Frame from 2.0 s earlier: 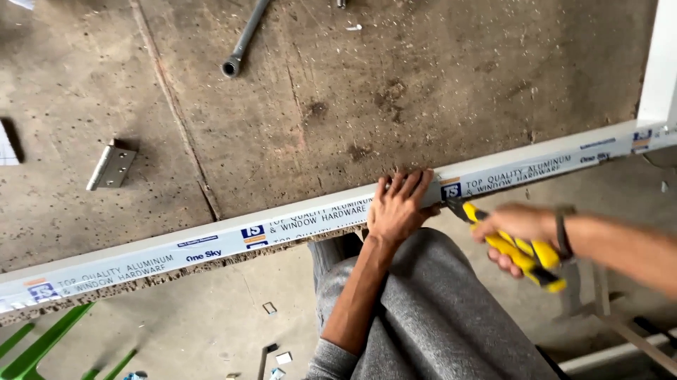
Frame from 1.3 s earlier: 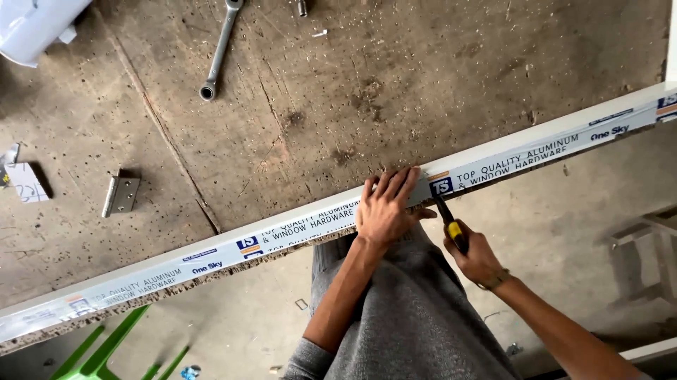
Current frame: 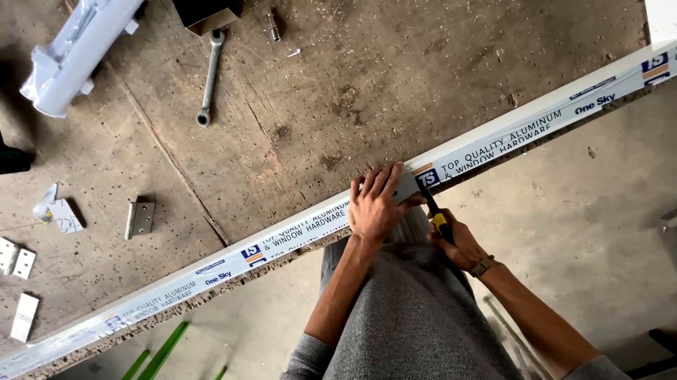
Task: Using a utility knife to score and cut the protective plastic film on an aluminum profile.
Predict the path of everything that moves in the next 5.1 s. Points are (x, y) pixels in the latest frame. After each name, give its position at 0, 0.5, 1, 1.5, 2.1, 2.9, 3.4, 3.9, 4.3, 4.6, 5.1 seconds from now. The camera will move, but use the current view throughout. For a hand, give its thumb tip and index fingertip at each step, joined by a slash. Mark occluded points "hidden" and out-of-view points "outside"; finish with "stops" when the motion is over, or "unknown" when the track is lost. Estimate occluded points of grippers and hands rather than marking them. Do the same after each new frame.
yellow and black pliers: (441, 224) (446, 224) (484, 214) (442, 218) (447, 217) (472, 240) (455, 222) (456, 221) (455, 221) (456, 221) (491, 223)
left hand: (427, 204)/(400, 164) (428, 200)/(400, 163) (420, 197)/(398, 160) (422, 206)/(396, 168) (425, 207)/(400, 164) (431, 198)/(408, 162) (440, 196)/(422, 160) (439, 195)/(422, 160) (438, 195)/(421, 160) (433, 194)/(419, 160) (429, 188)/(417, 157)
right hand: (429, 236)/(428, 217) (434, 231)/(434, 224) (445, 211)/(462, 221) (427, 221)/(429, 216) (440, 227)/(437, 214) (463, 254)/(464, 227) (454, 240)/(452, 206) (455, 235)/(452, 202) (454, 234)/(451, 203) (451, 233)/(450, 217) (463, 223)/(469, 226)

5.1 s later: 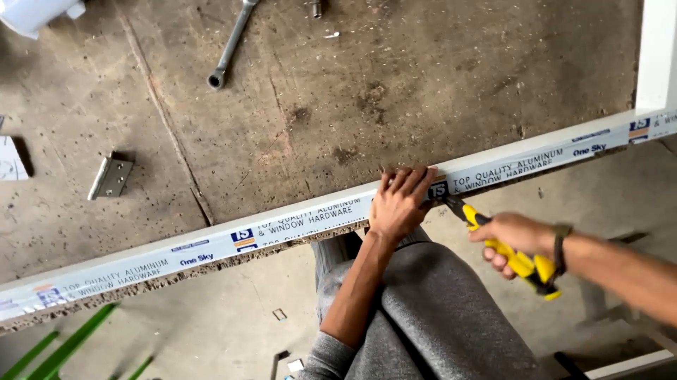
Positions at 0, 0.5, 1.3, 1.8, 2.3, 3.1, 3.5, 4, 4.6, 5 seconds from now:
yellow and black pliers: (497, 243) (451, 228) (511, 222) (450, 224) (511, 230) (491, 249) (451, 228) (471, 244) (487, 269) (467, 236)
left hand: (439, 200)/(435, 168) (440, 214)/(435, 171) (440, 209)/(436, 168) (440, 217)/(435, 173) (445, 213)/(439, 170) (448, 214)/(440, 170) (439, 215)/(437, 172) (451, 214)/(441, 173) (447, 215)/(442, 172) (460, 209)/(456, 171)
right hand: (470, 239)/(474, 242) (434, 228)/(440, 227) (466, 206)/(489, 228) (431, 223)/(438, 225) (476, 224)/(485, 235) (467, 243)/(470, 249) (435, 228)/(440, 226) (457, 253)/(462, 250) (473, 274)/(477, 253) (459, 246)/(462, 219)

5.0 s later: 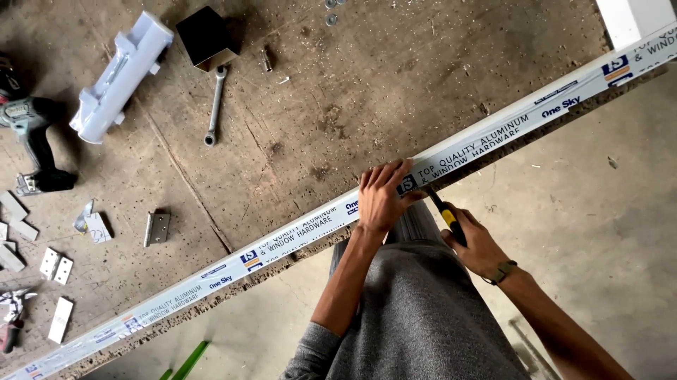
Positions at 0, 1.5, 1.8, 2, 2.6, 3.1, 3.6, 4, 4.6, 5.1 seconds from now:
yellow and black pliers: (452, 221) (458, 222) (476, 206) (474, 219) (458, 218) (477, 219) (454, 218) (482, 217) (471, 227) (434, 213)
left hand: (427, 194)/(410, 159) (417, 191)/(408, 159) (398, 192)/(401, 162) (400, 193)/(402, 161) (393, 186)/(400, 160) (397, 183)/(404, 160) (389, 180)/(403, 163) stops
right hand: (443, 232)/(446, 205) (448, 236)/(452, 230) (446, 213)/(457, 220) (448, 231)/(464, 231) (440, 225)/(451, 223) (449, 221)/(459, 229) (436, 223)/(443, 221) (453, 218)/(463, 226) (451, 231)/(460, 232) (421, 216)/(427, 209)

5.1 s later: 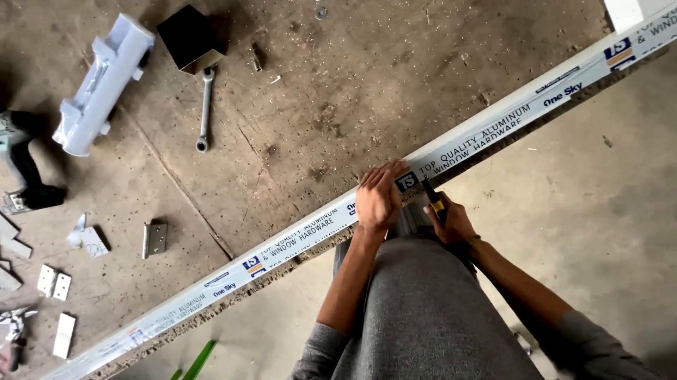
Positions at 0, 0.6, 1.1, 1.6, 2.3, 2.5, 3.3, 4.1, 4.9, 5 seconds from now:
yellow and black pliers: (437, 207) (455, 216) (473, 236) (438, 221) (434, 228) (433, 229) (456, 208) (457, 209) (469, 301) (469, 309)
left hand: (389, 179)/(404, 165) (388, 178)/(404, 165) (415, 188)/(411, 166) (403, 198)/(402, 172) (397, 191)/(403, 175) (398, 195)/(404, 174) (394, 208)/(377, 174) (391, 208)/(377, 175) (395, 210)/(374, 176) (392, 214)/(377, 183)
right hand: (424, 211)/(429, 203) (453, 225)/(455, 216) (458, 248)/(467, 232) (431, 232)/(437, 210) (427, 240)/(430, 214) (424, 239)/(428, 213) (445, 221)/(453, 209) (443, 219)/(458, 202) (454, 304)/(458, 302) (455, 313)/(458, 308)

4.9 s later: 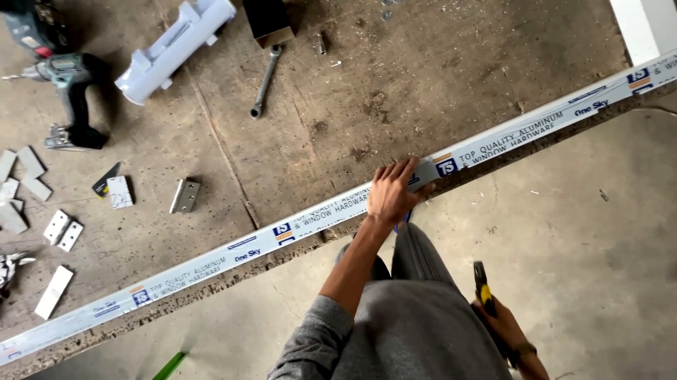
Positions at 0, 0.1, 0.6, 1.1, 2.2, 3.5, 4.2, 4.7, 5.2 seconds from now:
yellow and black pliers: (487, 301) (486, 310) (421, 309) outside (219, 322) (182, 365) (174, 353) (178, 352) (181, 351)
left hand: (433, 188)/(416, 157) (431, 191)/(420, 161) (424, 332)/(408, 293) outside/(326, 379) (60, 367)/(33, 360) (54, 373)/(41, 343) (116, 345)/(110, 311) stops
right hand: (473, 301)/(474, 303) (473, 311)/(473, 310) (418, 313)/(418, 288) outside/(358, 370) (222, 337)/(220, 319) outside/(186, 371) (163, 366)/(176, 354) (167, 364)/(178, 355) (171, 362)/(183, 357)

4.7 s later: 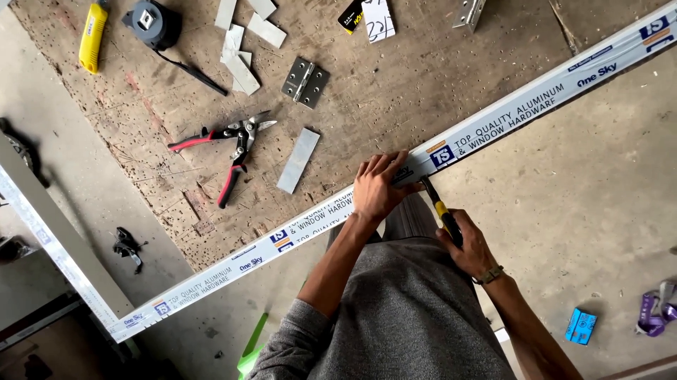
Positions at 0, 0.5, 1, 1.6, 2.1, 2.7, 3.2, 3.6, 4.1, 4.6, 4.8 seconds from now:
yellow and black pliers: (445, 216) (446, 216) (447, 216) (451, 217) (463, 210) (468, 212) (453, 212) (445, 215) stops
left hand: (423, 190)/(406, 152) (422, 188)/(405, 150) (421, 186)/(405, 149) (420, 188)/(403, 149) (411, 188)/(401, 152) (410, 187)/(404, 149) (417, 179)/(401, 145) stops
right hand: (439, 229)/(444, 222) (440, 228)/(447, 225) (439, 228)/(447, 224) (443, 226)/(445, 219) (459, 226)/(464, 231) (454, 223)/(463, 229) (439, 217)/(441, 210) (435, 225)/(432, 209) (435, 222)/(437, 207) stops

